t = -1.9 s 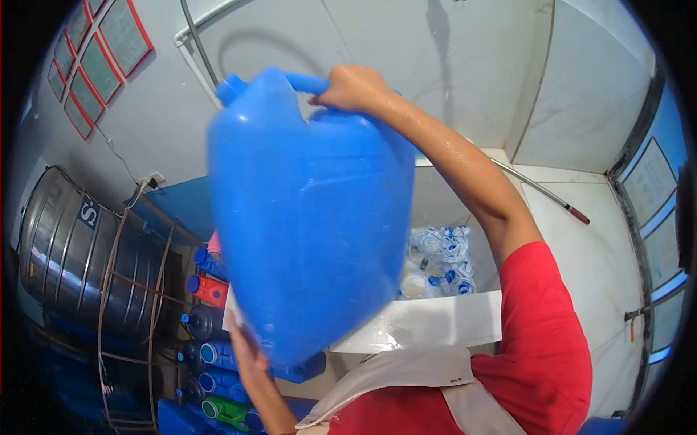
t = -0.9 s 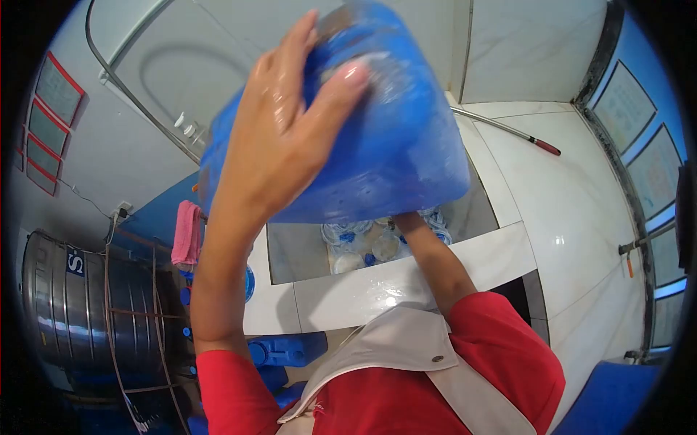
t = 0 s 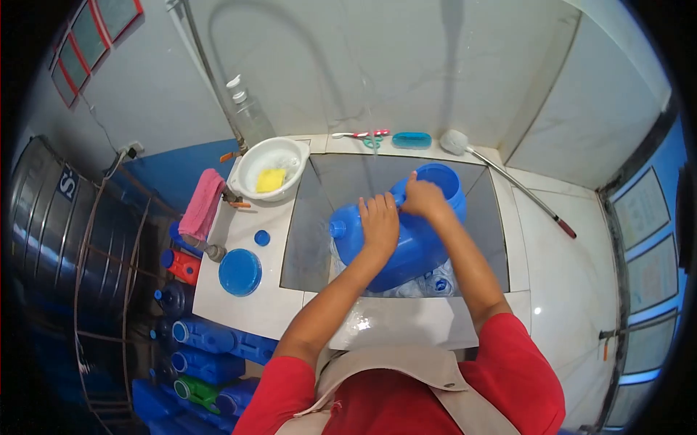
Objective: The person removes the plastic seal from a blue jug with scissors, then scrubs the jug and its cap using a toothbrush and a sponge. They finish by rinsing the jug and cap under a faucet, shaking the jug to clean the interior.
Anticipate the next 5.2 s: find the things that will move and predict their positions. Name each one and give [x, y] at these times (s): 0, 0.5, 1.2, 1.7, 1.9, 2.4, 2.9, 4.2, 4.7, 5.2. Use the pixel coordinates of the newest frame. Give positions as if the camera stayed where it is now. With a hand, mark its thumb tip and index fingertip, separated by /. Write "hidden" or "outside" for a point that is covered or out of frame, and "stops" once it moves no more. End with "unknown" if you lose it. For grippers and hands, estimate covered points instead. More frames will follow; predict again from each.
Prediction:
large blue plastic jug: [401, 237] [405, 222] [389, 223] [373, 231] [373, 229] [380, 222] [381, 226] [311, 200] [306, 211] [278, 202]
left hand: [392, 210]/[388, 195] [399, 184]/[393, 162] [390, 180]/[376, 169] [341, 213]/[337, 224] [341, 211]/[338, 224] [370, 174]/[370, 177] [365, 177]/[367, 196] [232, 295]/[254, 283] [218, 303]/[242, 292] [200, 301]/[223, 289]
right hand: [404, 197]/[413, 173] [364, 145]/[363, 149] [362, 138]/[360, 143] [374, 153]/[376, 157] [365, 147]/[364, 151] [356, 143]/[354, 144] [373, 186]/[362, 170] [317, 76]/[343, 67] [320, 87]/[343, 79] [307, 83]/[330, 76]

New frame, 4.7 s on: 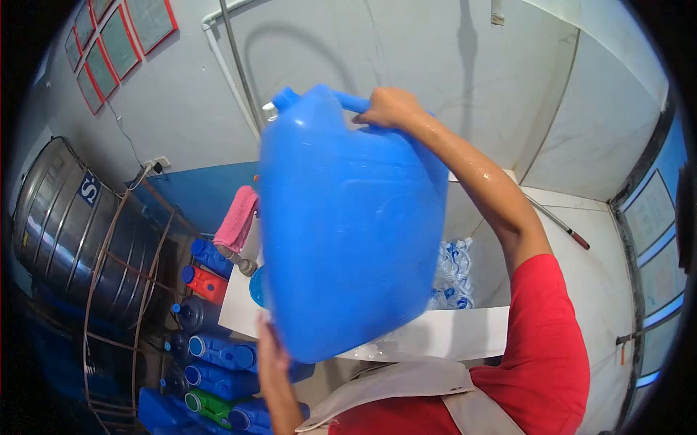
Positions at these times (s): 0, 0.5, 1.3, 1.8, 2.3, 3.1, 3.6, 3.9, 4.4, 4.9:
large blue plastic jug: [348, 223] [324, 214] [359, 219] [449, 202] [459, 189] [403, 243] [413, 237] [412, 243] [414, 239] [357, 200]
left hand: [255, 309]/[278, 301] [238, 306]/[260, 297] [258, 293]/[278, 283] [465, 182]/[444, 135] [440, 153]/[412, 121] [394, 228]/[389, 215] [411, 201]/[401, 198] [404, 200]/[394, 208] [350, 244]/[360, 248] [308, 282]/[324, 278]
right hand: [362, 113]/[380, 107] [354, 109]/[371, 103] [386, 122]/[395, 118] [465, 232]/[460, 224] [501, 215]/[499, 207] [404, 172]/[406, 178] [398, 163]/[397, 166] [401, 167]/[397, 169] [407, 216]/[403, 192] [365, 98]/[376, 85]

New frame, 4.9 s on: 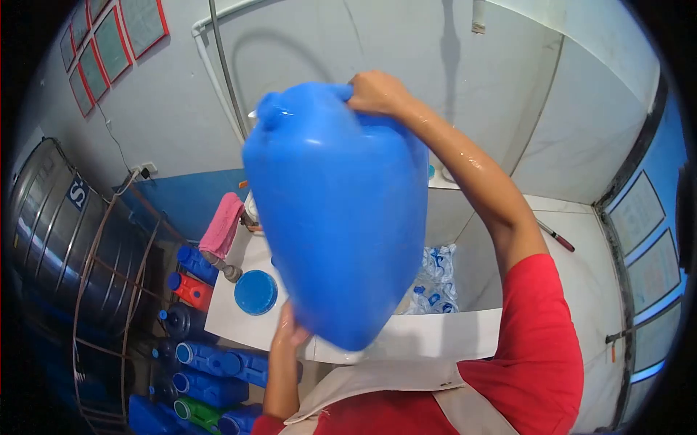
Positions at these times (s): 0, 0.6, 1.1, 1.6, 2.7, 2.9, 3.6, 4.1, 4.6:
large blue plastic jug: [338, 207] [302, 215] [296, 195] [315, 200] [453, 200] [464, 196] [479, 200] stops
left hand: [291, 288]/[306, 284] [202, 312]/[232, 298] [212, 300]/[233, 286] [232, 300]/[253, 288] [257, 216]/[258, 217] [256, 219]/[257, 222] [254, 219]/[247, 211] stops
right hand: [345, 107]/[356, 95] [342, 108]/[362, 104] [339, 94]/[360, 91] [343, 102]/[360, 97] [434, 247]/[427, 239] [425, 249]/[427, 240] [432, 245]/[434, 236] stops

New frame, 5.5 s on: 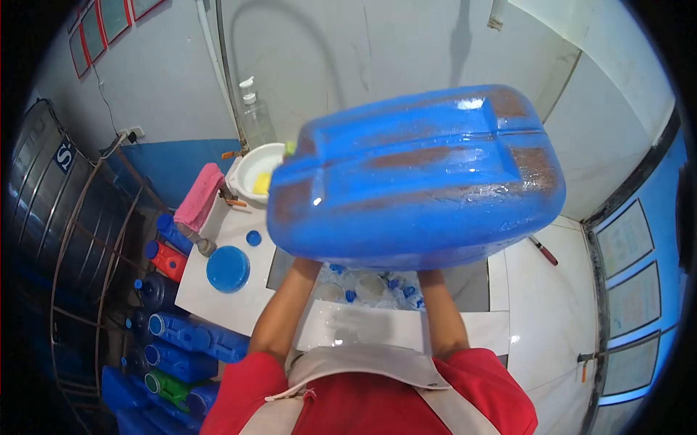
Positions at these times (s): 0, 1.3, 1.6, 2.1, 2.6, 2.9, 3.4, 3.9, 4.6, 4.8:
large blue plastic jug: [414, 183] [385, 228] [364, 240] [278, 225] [295, 235] [302, 233] [303, 230] stops
teal scrub brush: [408, 159] [408, 159] [403, 157] [410, 183] [406, 175] [403, 170] [398, 162] [403, 161] [390, 277] [406, 171]
left hand: [293, 202]/[306, 187] [380, 208]/[377, 197] [349, 245]/[346, 233] [180, 261]/[170, 249] [212, 284]/[213, 283] [221, 280]/[222, 278] [226, 272]/[223, 277] [227, 269]/[224, 273] [220, 267]/[217, 266] [224, 264]/[221, 261]
right hand: [431, 228]/[428, 218] [378, 164]/[375, 168] [407, 157]/[405, 149] [407, 178]/[399, 178] [375, 190]/[363, 194] [380, 199]/[370, 203] [389, 181]/[378, 185] [400, 172]/[391, 177] [383, 240]/[380, 246] [412, 172]/[398, 178]

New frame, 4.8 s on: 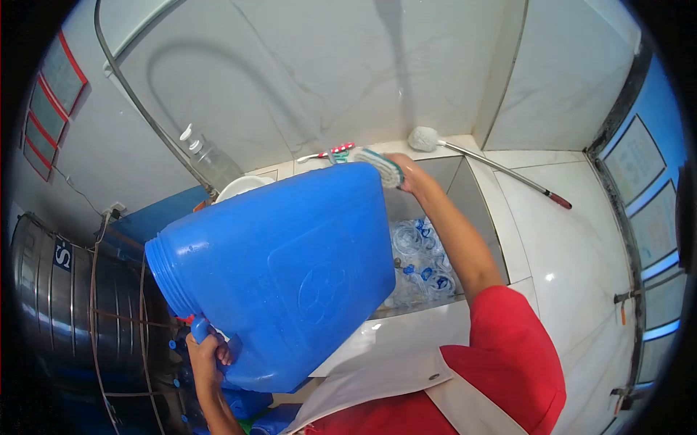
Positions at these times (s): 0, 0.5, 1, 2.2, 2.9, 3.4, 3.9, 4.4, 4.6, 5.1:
large blue plastic jug: [281, 272] [281, 270] [316, 249] [385, 246] [410, 257] [418, 247] [408, 251] [407, 251] [409, 257] [425, 271]
small blue cap: [250, 281] [250, 281] [250, 281] [250, 281] [334, 210] [359, 217] [345, 248] [348, 253] [398, 282] [398, 282]
teal scrub brush: [377, 165] [384, 194] [377, 147] [385, 147] stops
left hand: [218, 337]/[215, 334] [215, 328]/[212, 327] [256, 282]/[256, 273] [357, 220]/[362, 208] [344, 206]/[340, 210] [361, 208]/[363, 209] [356, 250]/[342, 249] [349, 265]/[344, 249] [336, 288]/[330, 261] [267, 323]/[240, 291]
right hand: [383, 164]/[372, 174] [373, 193]/[364, 202] [383, 146]/[379, 139] [354, 201]/[360, 206] [406, 231]/[412, 236] [417, 219]/[422, 226] [399, 218]/[405, 226] [398, 217]/[404, 224] [407, 229]/[414, 236] [427, 239]/[429, 241]

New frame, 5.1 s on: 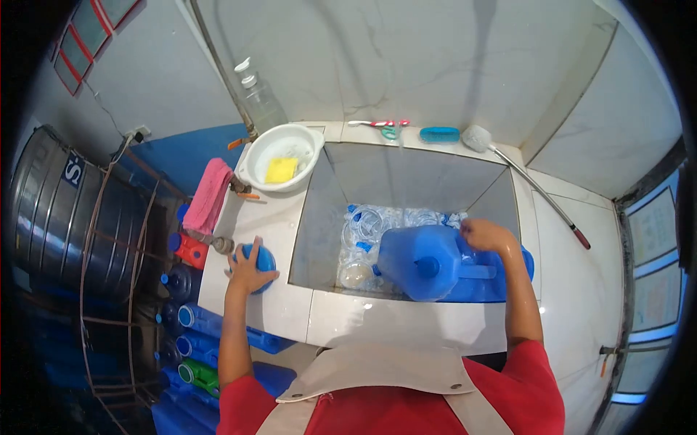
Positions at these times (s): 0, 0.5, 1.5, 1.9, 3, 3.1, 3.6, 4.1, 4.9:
large round blue lid: [256, 266] [391, 179] [387, 172] [405, 176] [403, 204] [387, 206] [398, 183] [426, 194] [513, 191]
left hand: [280, 278]/[258, 238] [403, 198]/[388, 163] [377, 178]/[372, 159] [394, 154]/[395, 153] [330, 152]/[328, 153] [347, 179]/[346, 165] [402, 171]/[400, 171] [295, 135]/[288, 141] [473, 270]/[481, 251]
right hand: [466, 233]/[465, 236] [391, 145]/[393, 148] [392, 131]/[391, 134] [390, 128]/[389, 131] [391, 199]/[389, 195] [383, 197]/[378, 194] [391, 137]/[391, 142] [425, 195]/[421, 179] [522, 184]/[527, 170]

